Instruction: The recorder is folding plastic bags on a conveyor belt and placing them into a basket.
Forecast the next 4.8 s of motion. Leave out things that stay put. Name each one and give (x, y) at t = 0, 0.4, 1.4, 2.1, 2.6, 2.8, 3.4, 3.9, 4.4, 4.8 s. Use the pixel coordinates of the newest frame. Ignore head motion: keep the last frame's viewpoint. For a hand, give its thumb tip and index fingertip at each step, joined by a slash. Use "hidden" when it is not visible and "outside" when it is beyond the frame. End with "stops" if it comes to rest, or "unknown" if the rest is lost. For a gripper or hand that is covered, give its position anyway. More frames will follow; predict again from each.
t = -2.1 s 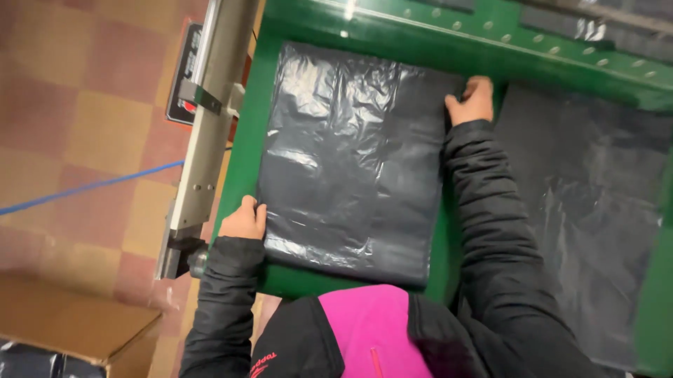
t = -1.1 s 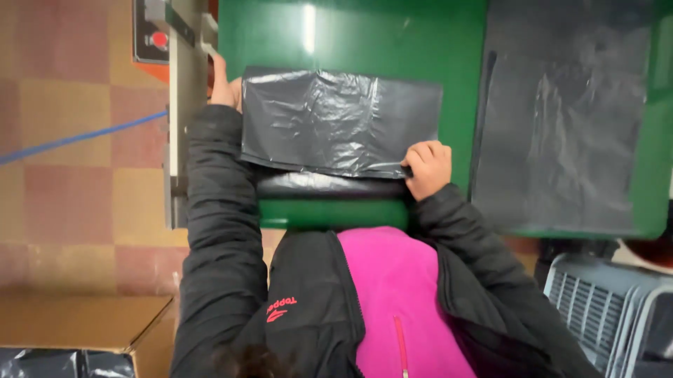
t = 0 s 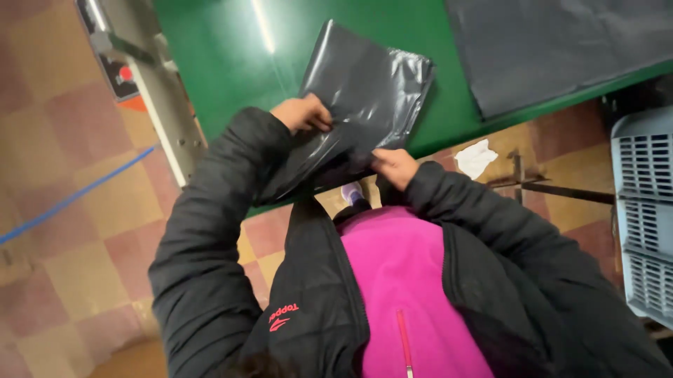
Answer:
black plastic bag: (352, 110) (337, 106) outside stops
black plastic bag: (557, 47) (557, 47) outside outside outside outside outside outside outside outside
left hand: (316, 118)/(327, 122) (284, 109)/(271, 111) outside outside outside outside (511, 19)/outside (553, 14)/(548, 7) outside outside
right hand: (376, 164)/(359, 154) (395, 125)/(377, 131) outside outside outside outside outside (554, 25)/(544, 5) outside (596, 11)/(595, 1)

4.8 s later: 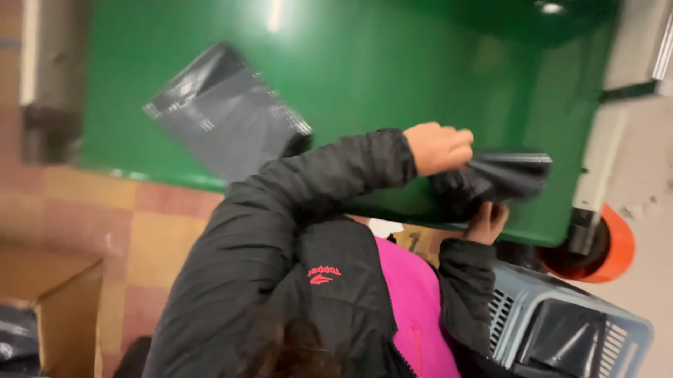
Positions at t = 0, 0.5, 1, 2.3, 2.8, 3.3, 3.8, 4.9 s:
black plastic bag: (229, 113) (307, 120) hidden hidden hidden hidden hidden hidden
black plastic bag: (494, 178) (250, 117) (264, 129) (502, 248) (550, 324) (550, 324) (550, 324) hidden
left hand: (456, 161)/(454, 151) (222, 70)/(205, 62) (249, 94)/(234, 67) (355, 150)/(361, 140) (298, 148)/(298, 144) (265, 151)/(266, 153) (261, 149)/(267, 151) outside
right hand: (482, 198)/(486, 189) (305, 159)/(316, 141) (304, 159)/(332, 144) (501, 269)/(508, 279) (525, 251)/(555, 255) (409, 192)/(406, 189) (426, 198)/(412, 193) (346, 83)/(339, 91)

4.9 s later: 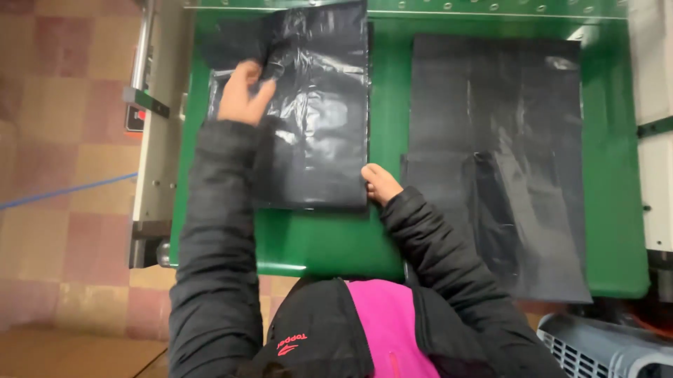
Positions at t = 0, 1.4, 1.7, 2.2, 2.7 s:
black plastic bag: (300, 113) (315, 131) (312, 129) (321, 169) (330, 173)
left hand: (266, 80)/(253, 62) (334, 132)/(327, 105) (278, 99)/(298, 93) (216, 120)/(246, 117) (267, 232)/(267, 227)
right hand: (365, 165)/(362, 172) (368, 57)/(377, 31) (364, 50)/(366, 36) (385, 205)/(376, 198) (311, 237)/(301, 210)

